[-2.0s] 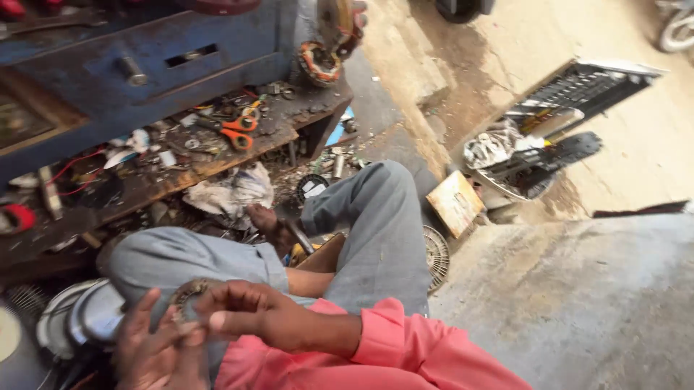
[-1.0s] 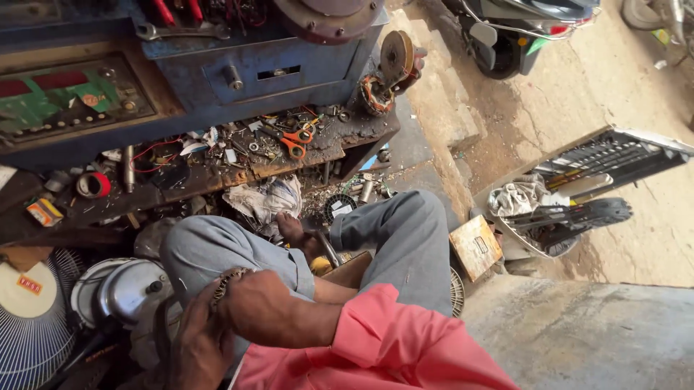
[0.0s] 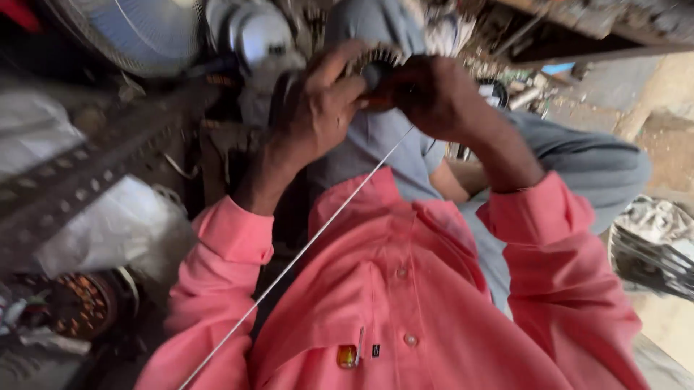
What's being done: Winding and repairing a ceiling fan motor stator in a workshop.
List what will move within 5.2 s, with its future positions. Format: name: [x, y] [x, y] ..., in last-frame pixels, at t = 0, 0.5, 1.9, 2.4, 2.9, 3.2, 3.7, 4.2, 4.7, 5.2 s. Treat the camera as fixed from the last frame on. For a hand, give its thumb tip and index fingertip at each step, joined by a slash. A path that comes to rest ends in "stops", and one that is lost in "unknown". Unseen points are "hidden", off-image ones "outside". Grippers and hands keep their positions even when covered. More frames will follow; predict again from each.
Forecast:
ring-shaped motor stator with copper coil: [377, 74] [376, 63] [363, 68] [370, 64] [375, 69] [370, 88] [381, 89] [388, 90] [395, 95] [403, 92]
white binding string: [298, 258] [294, 269] [321, 265] [306, 259] [299, 270] [315, 276] [292, 264] [273, 262] [288, 241] [308, 242]
left hand: [364, 101]/[358, 96] [339, 92]/[339, 74] [352, 104]/[340, 94] [358, 103]/[348, 91] [362, 108]/[359, 101] [374, 127]/[372, 106] [370, 125]/[358, 121] [370, 125]/[362, 123] [376, 116]/[370, 112] [389, 115]/[386, 111]
right hand: [389, 100]/[384, 96] [409, 57]/[408, 57] [364, 100]/[370, 87] [370, 101]/[371, 89] [376, 103]/[379, 94] [392, 118]/[381, 113] [393, 137]/[396, 126] [385, 134]/[387, 125] [390, 136]/[393, 132] [401, 143]/[404, 133]

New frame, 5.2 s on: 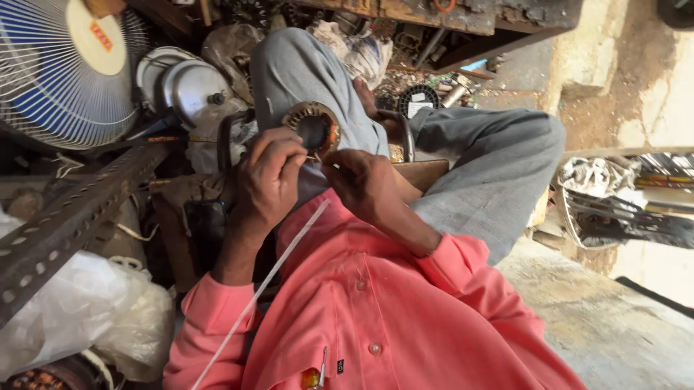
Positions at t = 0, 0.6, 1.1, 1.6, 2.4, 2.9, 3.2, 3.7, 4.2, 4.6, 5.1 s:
ring-shaped motor stator with copper coil: [311, 130] [313, 133] [317, 135] [318, 142] [310, 150] [322, 149] [322, 149] [323, 147] [313, 137] [303, 132] [313, 135]
white binding string: [264, 286] [277, 285] [285, 291] [276, 300] [283, 302] [304, 255] [279, 233] [302, 223] [313, 198] [301, 181] [270, 238]
left hand: [305, 152]/[300, 149] [313, 143]/[310, 141] [321, 150]/[319, 146] [315, 172]/[312, 169] [312, 204]/[313, 197] [332, 162]/[331, 159] [332, 159]/[331, 154] [329, 166]/[327, 157] [305, 171]/[305, 160] [291, 163]/[286, 152] [316, 166]/[316, 154]
right hand: [326, 172]/[326, 163] [347, 171]/[351, 166] [334, 168]/[329, 159] [333, 181]/[336, 165] [351, 168]/[348, 172] [333, 179]/[329, 169] [331, 180]/[326, 165] [333, 173]/[333, 160] [333, 172]/[334, 159] [333, 171]/[335, 157] [330, 176]/[337, 141]

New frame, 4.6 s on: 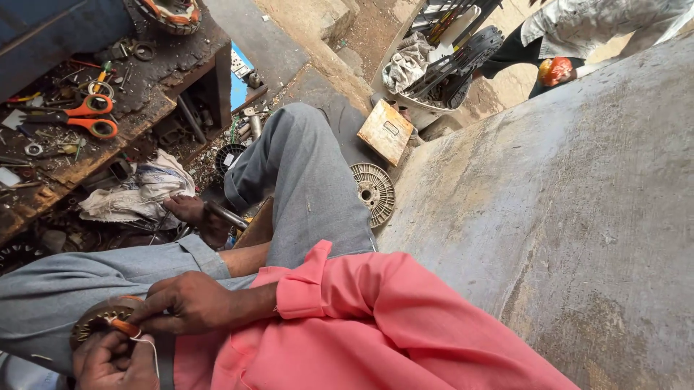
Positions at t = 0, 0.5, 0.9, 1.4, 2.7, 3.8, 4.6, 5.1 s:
ring-shaped motor stator with copper coil: [108, 325] [108, 325] [108, 316] [99, 325] [100, 325] [87, 325] [71, 341] [61, 344]
white binding string: [153, 352] outside outside outside outside outside outside outside
left hand: [147, 338]/[133, 337] [146, 334]/[136, 326] [146, 321]/[130, 315] [145, 330]/[133, 319] [150, 330]/[102, 318] [130, 334]/[108, 327] [128, 346]/[106, 331] [97, 344]/[89, 345]
right hand: [149, 331]/[138, 321] [161, 330]/[130, 307] [166, 292]/[160, 289] [144, 322]/[130, 314] [154, 322]/[136, 316] [156, 311]/[153, 308] [144, 326]/[143, 322] [151, 307]/[155, 305]

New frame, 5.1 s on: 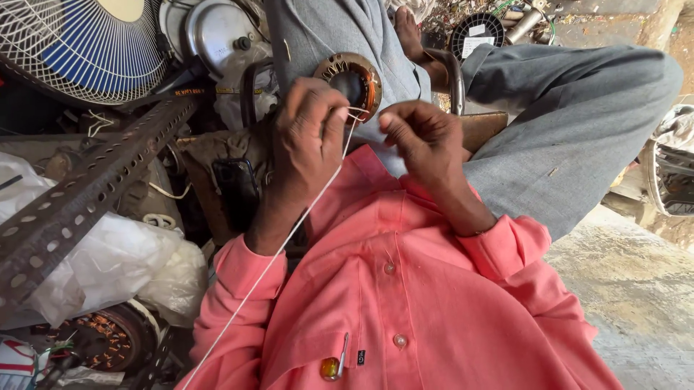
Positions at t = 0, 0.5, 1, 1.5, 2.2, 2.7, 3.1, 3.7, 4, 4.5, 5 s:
ring-shaped motor stator with copper coil: [348, 87] [343, 90] [341, 85] [338, 94] [342, 96] [331, 94] [337, 97] [332, 72] [334, 71] stops
white binding string: [280, 249] [283, 258] [271, 250] [287, 272] [270, 257] [284, 257] [264, 253] [254, 236] [244, 236] [251, 234] [267, 237]
left hand: [347, 110]/[346, 106] [344, 110]/[342, 102] [342, 103]/[339, 96] [354, 157]/[361, 141] [349, 146]/[350, 131] [361, 148]/[353, 127] [360, 130]/[351, 117] [345, 112]/[341, 102] [340, 108]/[340, 91] [343, 107]/[346, 91] [349, 110]/[350, 93]
right hand: [383, 121]/[382, 121] [372, 121]/[375, 102] [388, 116]/[389, 114] [373, 134]/[366, 139] [371, 132]/[367, 146] [355, 171]/[355, 171] [380, 140]/[391, 122] [358, 122]/[362, 97] [357, 107]/[362, 90] [367, 109]/[372, 104] [368, 123]/[371, 114]

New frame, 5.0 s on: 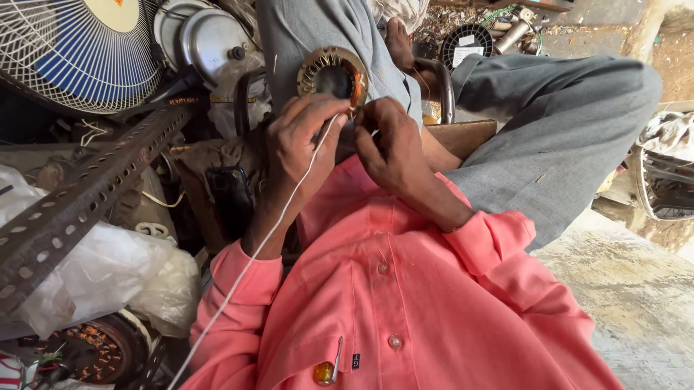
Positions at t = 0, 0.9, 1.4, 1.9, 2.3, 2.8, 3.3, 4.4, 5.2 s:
ring-shaped motor stator with copper coil: [333, 80] [331, 72] [331, 71] [330, 73] [330, 67] [331, 67] [331, 68] [322, 69] [299, 60]
white binding string: [262, 243] [247, 244] [240, 243] [243, 248] [264, 258] [260, 249] [258, 253] [264, 257] [267, 268]
left hand: [343, 117]/[344, 100] [344, 109]/[354, 93] [342, 111]/[340, 104] [341, 105]/[337, 96] [350, 122]/[349, 105] [348, 117]/[348, 100] [352, 116]/[350, 106] [340, 110]/[335, 105] [323, 91]/[321, 93]
right hand: [361, 129]/[365, 120] [356, 118]/[358, 101] [365, 112]/[366, 104] [363, 117]/[370, 110] [360, 111]/[354, 104] [367, 114]/[363, 112] [362, 93]/[367, 103] [380, 84]/[368, 97] [350, 87]/[348, 82]

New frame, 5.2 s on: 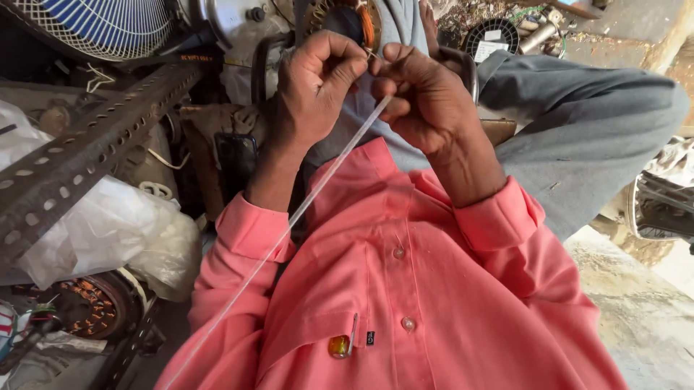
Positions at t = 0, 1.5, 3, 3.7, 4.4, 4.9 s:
ring-shaped motor stator with copper coil: [345, 22] [343, 28] [357, 27] [367, 40] stops
left hand: [362, 60]/[359, 63] [356, 64]/[353, 55] [354, 51]/[348, 48] [373, 78]/[368, 74] [378, 73]/[378, 59] [375, 83]/[376, 52]
right hand: [391, 60]/[390, 55] [365, 70]/[370, 67] [382, 79]/[375, 70] [377, 91]/[382, 80] [386, 83]/[389, 80] [388, 84]/[382, 89]

